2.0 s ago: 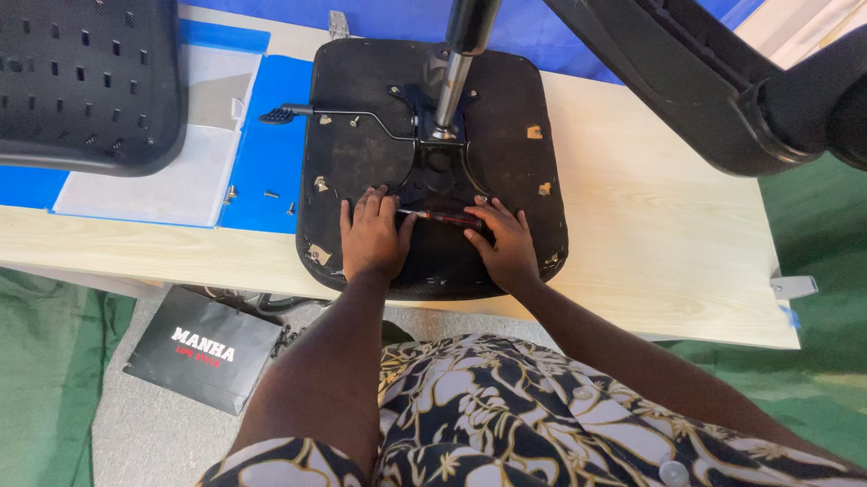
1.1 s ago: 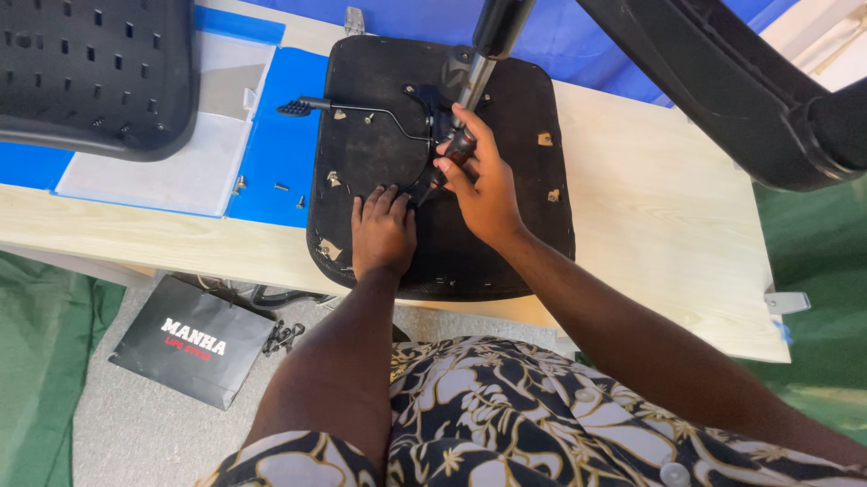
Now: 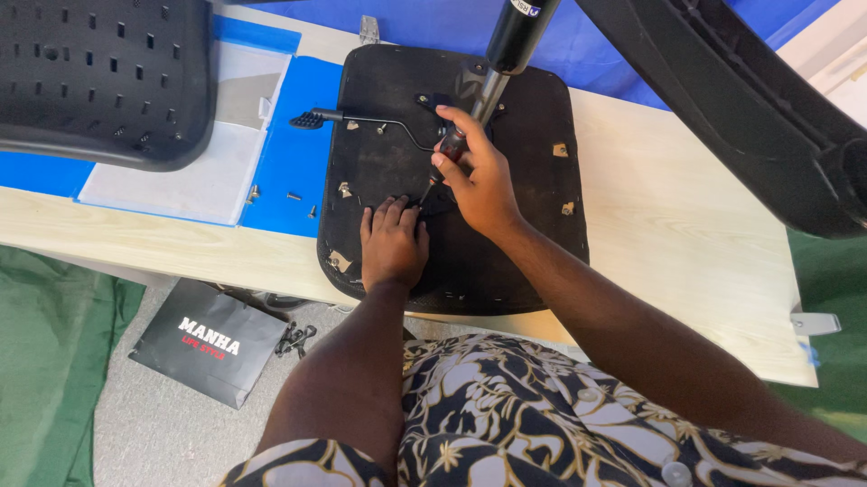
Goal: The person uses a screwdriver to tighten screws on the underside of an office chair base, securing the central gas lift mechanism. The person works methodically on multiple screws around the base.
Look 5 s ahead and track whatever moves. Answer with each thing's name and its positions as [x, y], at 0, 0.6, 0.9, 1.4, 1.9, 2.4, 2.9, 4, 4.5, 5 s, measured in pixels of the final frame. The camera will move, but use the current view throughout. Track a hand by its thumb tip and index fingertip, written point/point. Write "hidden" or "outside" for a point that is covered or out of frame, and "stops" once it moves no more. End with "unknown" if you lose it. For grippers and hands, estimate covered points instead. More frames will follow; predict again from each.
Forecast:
left hand: [421, 225]/[414, 207] [420, 225]/[413, 209] [421, 226]/[414, 208] [421, 226]/[413, 210] [421, 225]/[413, 210] [421, 224]/[412, 211] [421, 225]/[397, 192] [423, 225]/[403, 194] stops
right hand: [434, 160]/[440, 112] [450, 133]/[435, 116] [465, 132]/[455, 133] [456, 133]/[449, 136] [445, 113]/[447, 147] [413, 124]/[420, 127] [444, 129]/[426, 122] [436, 141]/[425, 126] [448, 140]/[434, 120] [440, 146]/[438, 112]

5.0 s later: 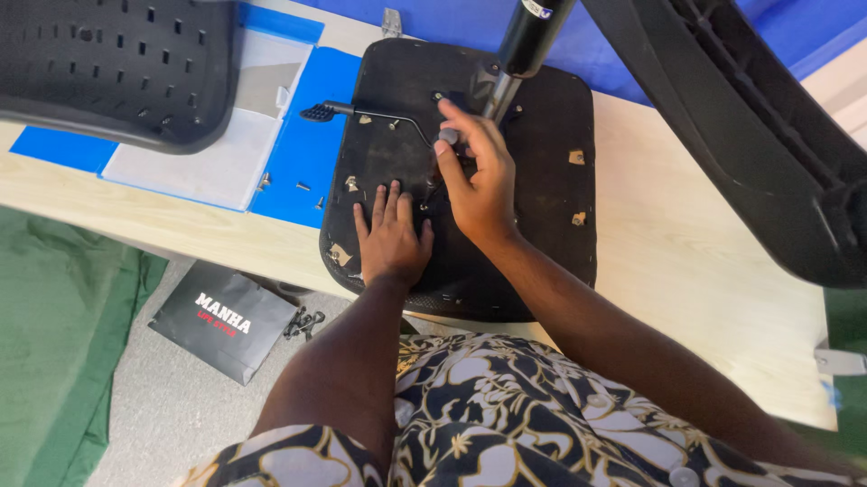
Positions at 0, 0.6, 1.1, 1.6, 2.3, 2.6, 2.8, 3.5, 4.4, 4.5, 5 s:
left hand: [427, 223]/[406, 194] [426, 224]/[410, 203] [429, 227]/[413, 205] [427, 231]/[412, 205] [423, 230]/[410, 205] [421, 224]/[407, 205] [420, 217]/[406, 206] [422, 214]/[415, 205] [429, 224]/[410, 201] [430, 224]/[411, 204] [428, 217]/[418, 207]
right hand: [443, 144]/[442, 109] [419, 139]/[416, 117] [421, 138]/[419, 128] [453, 134]/[439, 111] [445, 145]/[434, 122] [433, 148]/[430, 129] [437, 138]/[436, 122] [436, 143]/[436, 128] [439, 143]/[439, 123] [446, 141]/[442, 120] [441, 147]/[439, 129]

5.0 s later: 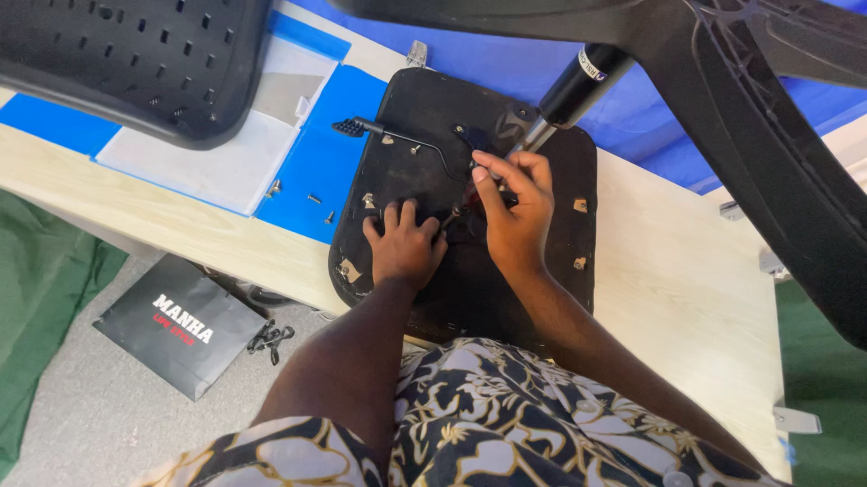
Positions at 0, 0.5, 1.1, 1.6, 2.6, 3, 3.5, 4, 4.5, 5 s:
right hand: [476, 174]/[476, 157] [486, 173]/[479, 151] [486, 170]/[477, 151] [490, 173]/[487, 147] [497, 169]/[486, 148] [481, 173]/[485, 145] [475, 171]/[479, 153] [478, 174]/[477, 156] [489, 171]/[481, 149] [486, 170]/[484, 146]

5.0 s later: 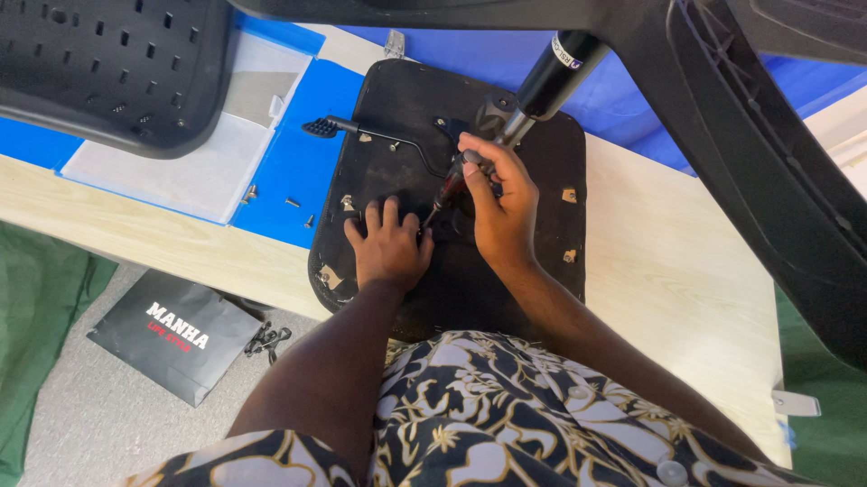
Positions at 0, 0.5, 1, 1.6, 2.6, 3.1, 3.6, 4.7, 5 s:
right hand: [467, 165]/[464, 140] [463, 170]/[463, 144] [450, 173]/[449, 156] [446, 175]/[446, 157] [457, 172]/[455, 150] [463, 171]/[454, 147] [469, 171]/[463, 141] [462, 173]/[474, 135] [455, 174]/[456, 152]

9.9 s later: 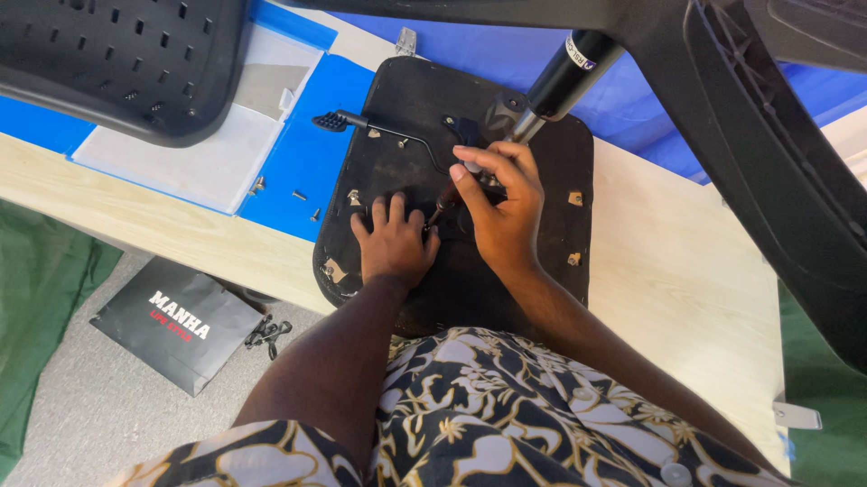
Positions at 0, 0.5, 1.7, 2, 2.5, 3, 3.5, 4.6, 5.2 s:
red-handled screwdriver: [450, 195] [453, 188] [453, 194] [459, 186] stops
right hand: [455, 171]/[461, 150] [467, 169]/[466, 150] [462, 169]/[467, 149] [479, 169]/[485, 135] [469, 167]/[475, 141] [458, 165]/[460, 147] [466, 160]/[467, 148] [468, 154]/[473, 141] [467, 159]/[471, 142]

